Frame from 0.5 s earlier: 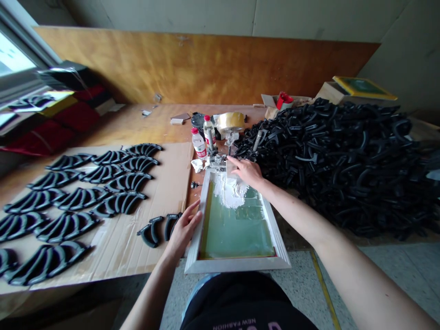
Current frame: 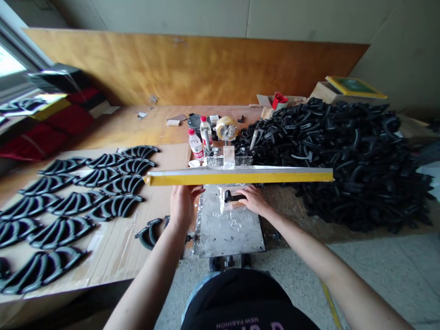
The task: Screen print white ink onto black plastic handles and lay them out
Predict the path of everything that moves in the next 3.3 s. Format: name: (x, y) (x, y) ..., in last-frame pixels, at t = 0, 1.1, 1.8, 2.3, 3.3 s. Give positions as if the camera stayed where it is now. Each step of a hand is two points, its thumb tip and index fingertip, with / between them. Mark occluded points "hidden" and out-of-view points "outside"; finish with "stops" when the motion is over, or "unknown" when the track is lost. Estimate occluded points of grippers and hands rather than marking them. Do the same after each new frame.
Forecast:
screen printing frame with green mesh: (237, 174) (229, 179) (235, 208) (233, 217) (235, 213)
small wooden squeegee: (229, 155) (229, 155) (229, 155) (229, 176) (229, 161)
curved black plastic handle: (233, 196) (155, 227) (142, 241) stops
left hand: (190, 177)/(197, 176) (160, 212)/(164, 219) (181, 192)/(196, 194) (204, 216)/(201, 210) (188, 198)/(196, 198)
right hand: (240, 200)/(238, 194) (256, 191)/(253, 186) unknown

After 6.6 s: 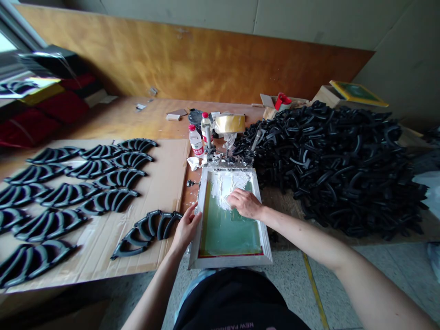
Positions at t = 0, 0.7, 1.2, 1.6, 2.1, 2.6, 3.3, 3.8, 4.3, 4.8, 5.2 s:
screen printing frame with green mesh: (230, 216) (241, 164) (269, 161) stops
small wooden squeegee: (232, 199) (231, 153) stops
curved black plastic handle: hidden (234, 196) (198, 223) (113, 272) (103, 258) hidden hidden hidden hidden hidden hidden
fan-shaped bunch of black handles: (142, 232) (142, 232) (142, 232) (142, 232) (125, 232) (122, 231) (122, 231) (120, 231) (97, 228) stops
left hand: (201, 213)/(198, 204) (182, 165)/(193, 165) (200, 225)/(210, 227) (115, 268)/(132, 270) (109, 252)/(116, 261) (131, 240)/(127, 233) (125, 242)/(123, 234) (135, 234)/(129, 229) (112, 236)/(103, 229) (153, 232)/(153, 227) (167, 228)/(162, 231)
right hand: (233, 200)/(231, 202) (256, 179)/(255, 176) (210, 224)/(208, 222) (151, 236)/(151, 231) (135, 234)/(140, 228) (134, 233)/(138, 227) (138, 233)/(141, 228) (131, 231)/(137, 226) (98, 248)/(108, 233) (147, 231)/(142, 228) (234, 206)/(231, 204)

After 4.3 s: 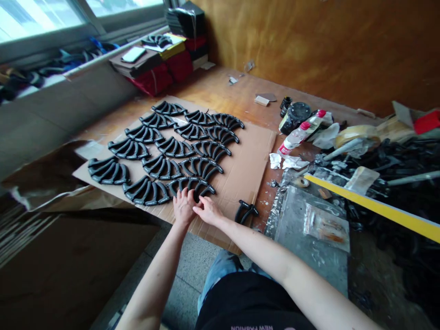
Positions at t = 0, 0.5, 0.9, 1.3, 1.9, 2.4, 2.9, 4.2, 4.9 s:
screen printing frame with green mesh: (378, 209) (378, 209) (378, 209) (378, 209) (378, 209) (378, 209) (301, 232) (301, 239) (312, 245)
small wooden squeegee: (362, 182) (362, 182) (362, 182) (362, 182) (362, 182) (362, 182) (362, 182) (368, 221) (387, 253)
curved black plastic handle: hidden hidden hidden (433, 248) (390, 252) (329, 226) hidden hidden hidden
left hand: (200, 201)/(194, 191) (236, 218)/(235, 212) (245, 220)/(238, 218) (247, 228)/(233, 219) (271, 223)/(260, 214) (308, 209)/(296, 198) (350, 231)/(328, 225) (299, 238)/(286, 222) (303, 240)/(286, 223)
right hand: (194, 208)/(199, 198) (244, 222)/(238, 215) (344, 247)/(334, 239) (417, 245)/(418, 237) (389, 251)/(387, 245) (332, 235)/(325, 225) unknown

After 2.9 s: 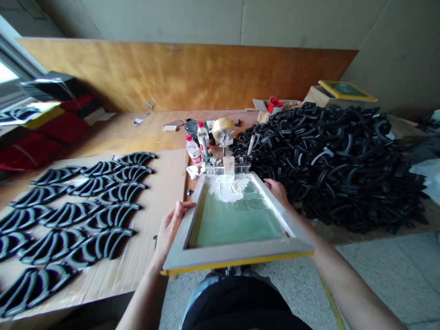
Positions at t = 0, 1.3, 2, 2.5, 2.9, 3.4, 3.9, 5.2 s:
screen printing frame with green mesh: (235, 217) (231, 223) (231, 223) (234, 222) (234, 183) (229, 183) (229, 183) (231, 221)
small wooden squeegee: (229, 166) (232, 185) (229, 202) (229, 163) (229, 163) (229, 163) (229, 163) (234, 200)
curved black plastic handle: hidden hidden hidden hidden (232, 201) (198, 223) (149, 256) (149, 256)
curved black plastic handle: hidden hidden hidden hidden hidden (283, 199) (236, 202) hidden
left hand: (182, 204)/(194, 206) (202, 227)/(201, 219) (203, 227)/(200, 220) (189, 215)/(196, 211) (190, 188)/(196, 185) unknown

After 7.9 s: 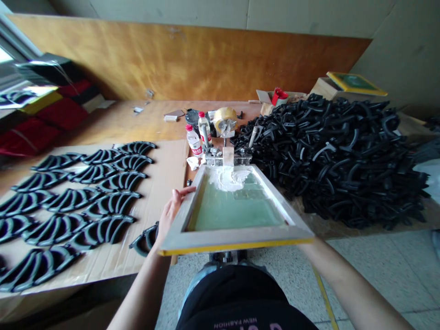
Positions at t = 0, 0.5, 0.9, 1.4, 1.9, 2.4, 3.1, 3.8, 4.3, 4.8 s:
screen printing frame with green mesh: (232, 204) (230, 212) (231, 212) (232, 212) (238, 169) (238, 169) (238, 169) (238, 179) (230, 212) (229, 211)
small wooden squeegee: (228, 156) (228, 175) (230, 188) (226, 155) (226, 155) (226, 155) (226, 155) (226, 155) (226, 155) (233, 191)
curved black plastic handle: hidden hidden hidden hidden (230, 192) (125, 262) (127, 251) stops
curved black plastic handle: hidden hidden hidden hidden hidden (288, 193) (233, 196) hidden hidden hidden
left hand: (180, 190)/(194, 190) (202, 215)/(200, 208) (202, 215)/(199, 208) (190, 202)/(194, 200) (209, 192)/(214, 192) (131, 253)/(143, 262) (151, 237)/(156, 247) (180, 172)/(189, 168) (199, 214)/(196, 206) (201, 215)/(199, 209)

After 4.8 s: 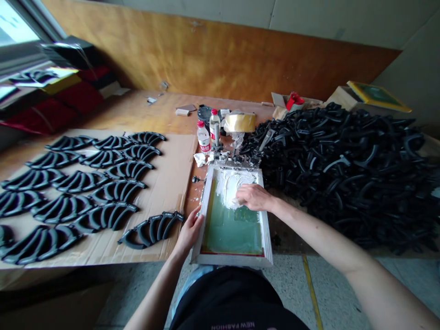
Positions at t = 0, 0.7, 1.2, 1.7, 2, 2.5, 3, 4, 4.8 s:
screen printing frame with green mesh: (233, 214) (239, 215) (253, 168) stops
small wooden squeegee: (240, 195) (238, 153) stops
curved black plastic handle: hidden hidden (236, 196) (153, 249) (110, 255) (99, 254) stops
fan-shaped bunch of black handles: (151, 229) (151, 229) (151, 229) (151, 229) (146, 231) (145, 227) (146, 226) (147, 222) (174, 148)
left hand: (204, 215)/(202, 208) (184, 195)/(201, 194) (205, 193)/(211, 191) (146, 243)/(159, 252) (110, 252)/(118, 265) (136, 247)/(136, 240) (137, 244)/(137, 241) (136, 240)/(135, 239) (158, 204)/(161, 198)
right hand: (240, 199)/(239, 201) (257, 159)/(257, 149) (245, 201)/(242, 197) (175, 245)/(173, 235) (160, 237)/(167, 230) (162, 230)/(166, 224) (167, 225)/(171, 221) (145, 244)/(145, 231) (169, 158)/(174, 154)

